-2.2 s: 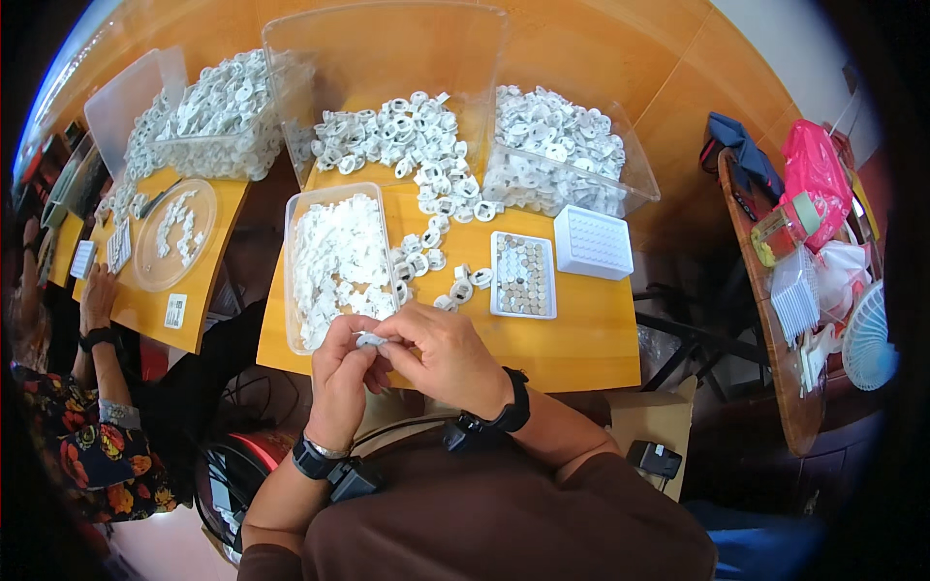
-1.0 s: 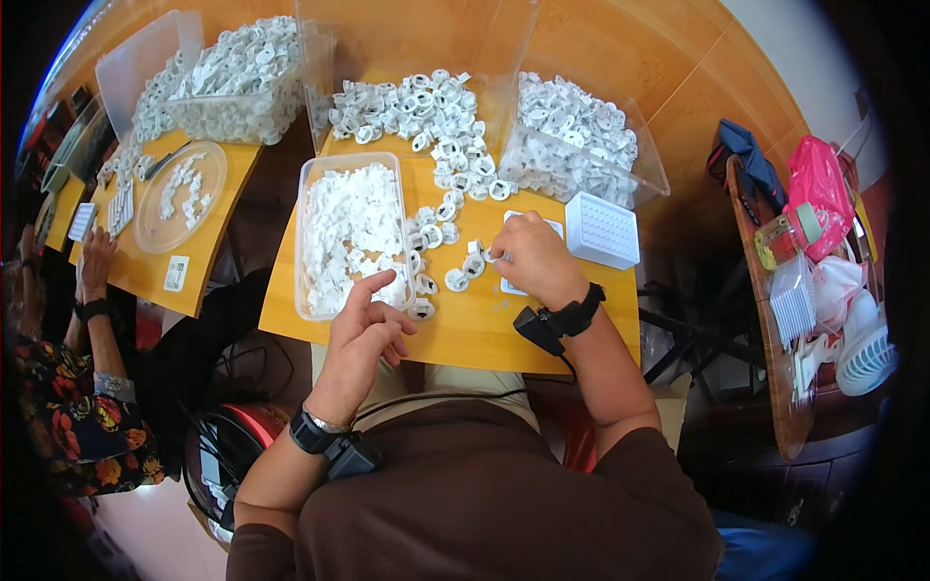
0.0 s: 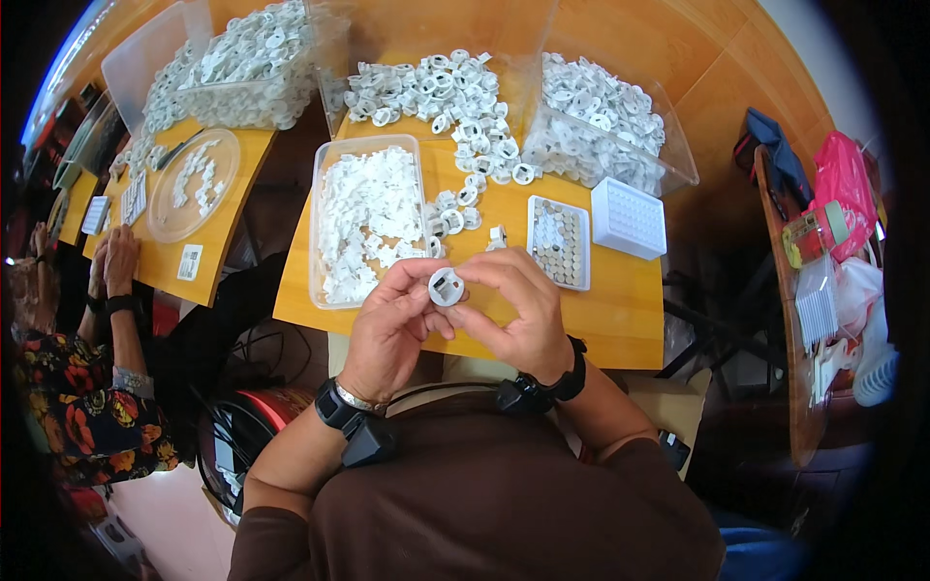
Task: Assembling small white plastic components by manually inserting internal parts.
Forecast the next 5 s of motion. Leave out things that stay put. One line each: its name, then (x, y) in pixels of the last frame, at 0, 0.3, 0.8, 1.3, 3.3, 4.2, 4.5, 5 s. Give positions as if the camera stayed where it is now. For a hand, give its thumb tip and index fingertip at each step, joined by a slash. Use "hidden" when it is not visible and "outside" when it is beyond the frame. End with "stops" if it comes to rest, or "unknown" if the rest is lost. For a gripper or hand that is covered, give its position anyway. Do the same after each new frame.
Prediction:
round white plastic housing: (446, 288) (448, 291) (441, 293) (437, 288) (433, 294) (443, 307) (450, 314) (379, 277)
silver button cell: hidden hidden hidden hidden (567, 245) (447, 306) (450, 313) hidden
left hand: (421, 286)/(448, 266) (421, 289)/(436, 272) (413, 288)/(433, 279) (408, 283)/(429, 278) (405, 286)/(424, 286) (430, 307)/(442, 297) (436, 311)/(447, 303) (362, 273)/(379, 270)
right hand: (462, 305)/(468, 273) (453, 309)/(454, 267) (559, 234)/(559, 227) (555, 238)/(556, 238) (559, 245)/(559, 242) (454, 309)/(458, 301) (456, 310)/(465, 295) (466, 233)/(461, 227)

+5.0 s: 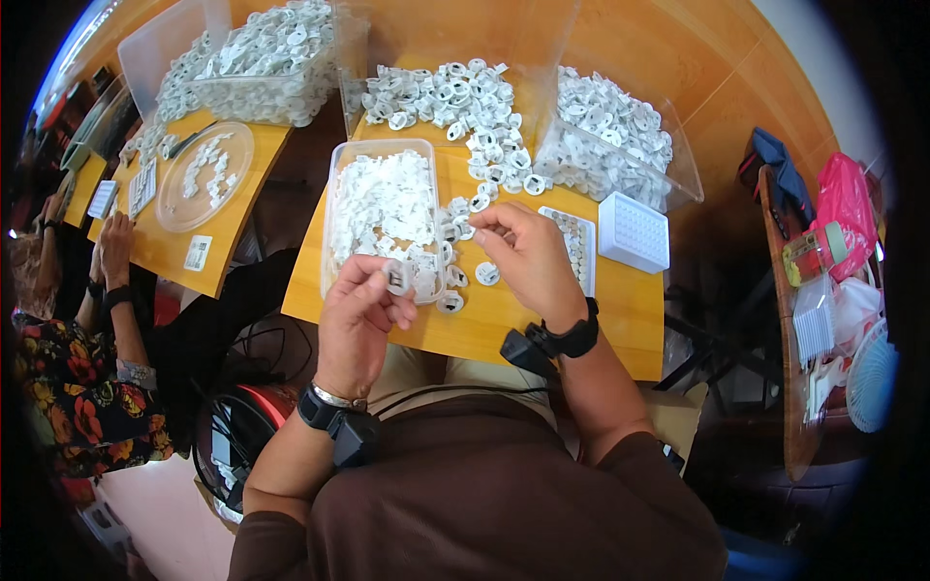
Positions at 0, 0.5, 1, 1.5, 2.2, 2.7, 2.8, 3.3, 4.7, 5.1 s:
round white plastic housing: (395, 277) (344, 266) (358, 271) (389, 289) (387, 287) (401, 298) (413, 311) (404, 301) (421, 303) (422, 304)
small white plastic cover: hidden hidden (394, 255) (414, 287) (419, 287) (419, 282) (420, 280) (431, 266) (421, 308) (424, 309)
left hand: (377, 273)/(393, 271) (321, 265)/(336, 261) (332, 268)/(351, 262) (356, 280)/(380, 273) (356, 280)/(381, 272) (370, 288)/(394, 282) (383, 300)/(407, 296) (378, 289)/(402, 288) (403, 289)/(418, 289) (405, 288)/(422, 292)
right hand: (479, 240)/(474, 233) (410, 257)/(410, 253) (401, 256)/(401, 252) (420, 288)/(413, 272) (427, 282)/(418, 270) (427, 289)/(417, 277) (430, 287)/(418, 275) (449, 274)/(437, 257) (439, 291)/(431, 285) (440, 293)/(435, 286)

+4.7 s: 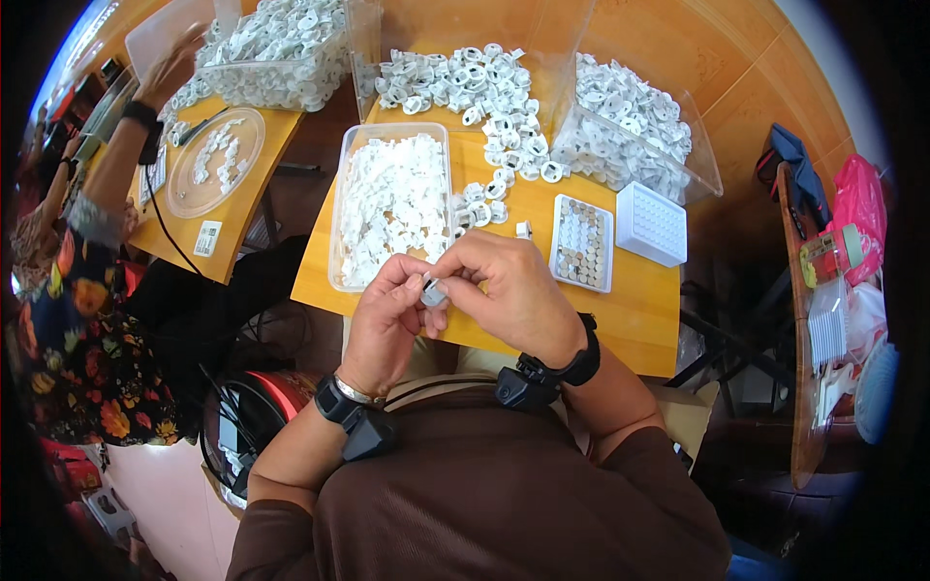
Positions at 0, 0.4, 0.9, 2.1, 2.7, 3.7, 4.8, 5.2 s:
round white plastic housing: (433, 292) (435, 293) (435, 282) (453, 275) (454, 281) (487, 263) hidden hidden
round white plastic housing: (496, 190) (496, 190) (496, 190) (496, 190) (496, 190) (496, 190) (496, 171) (501, 186)
left hand: (415, 276)/(431, 277) (417, 276)/(434, 280) (412, 271)/(432, 266) (445, 307)/(448, 254) (450, 301)/(455, 257) (480, 260)/(490, 263) (405, 248)/(426, 237) (413, 245)/(433, 233)
right hand: (452, 280)/(444, 273) (453, 281)/(449, 275) (444, 283)/(449, 272) (462, 281)/(463, 265) (471, 277)/(470, 266) (499, 261)/(499, 257) (501, 184)/(501, 180) (508, 190)/(506, 182)

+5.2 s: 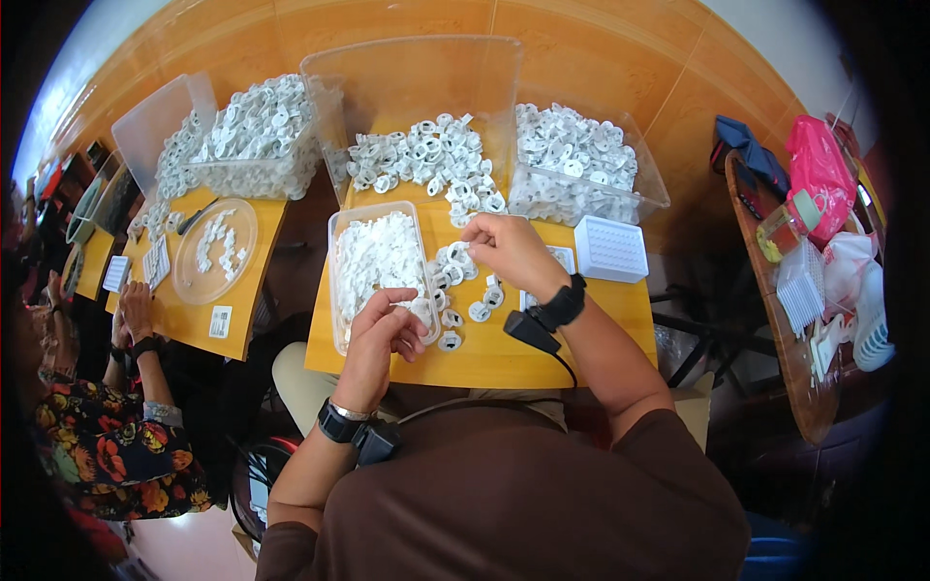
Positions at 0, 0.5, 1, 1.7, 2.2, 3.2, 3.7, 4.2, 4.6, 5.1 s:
round white plastic housing: (466, 245) (457, 306) (416, 309) (448, 319) (455, 329) (429, 326) (447, 324) (456, 327) stops
silver button cell: hidden hidden hidden hidden hidden hidden (492, 292) (465, 322) stops
left hand: (399, 311)/(414, 298) (444, 296)/(461, 295) (403, 301)/(417, 298) (435, 309)/(448, 309) (448, 319)/(456, 317) (418, 314)/(427, 315) (433, 314)/(445, 316) (445, 317)/(454, 316) stops
right hand: (472, 249)/(469, 242) (476, 295)/(468, 290) (537, 291)/(537, 293) (477, 309)/(482, 305) (474, 324)/(478, 320) (539, 290)/(540, 290) (500, 298)/(498, 292) (471, 327)/(473, 319) (473, 329)/(476, 321) (476, 325)/(481, 319)

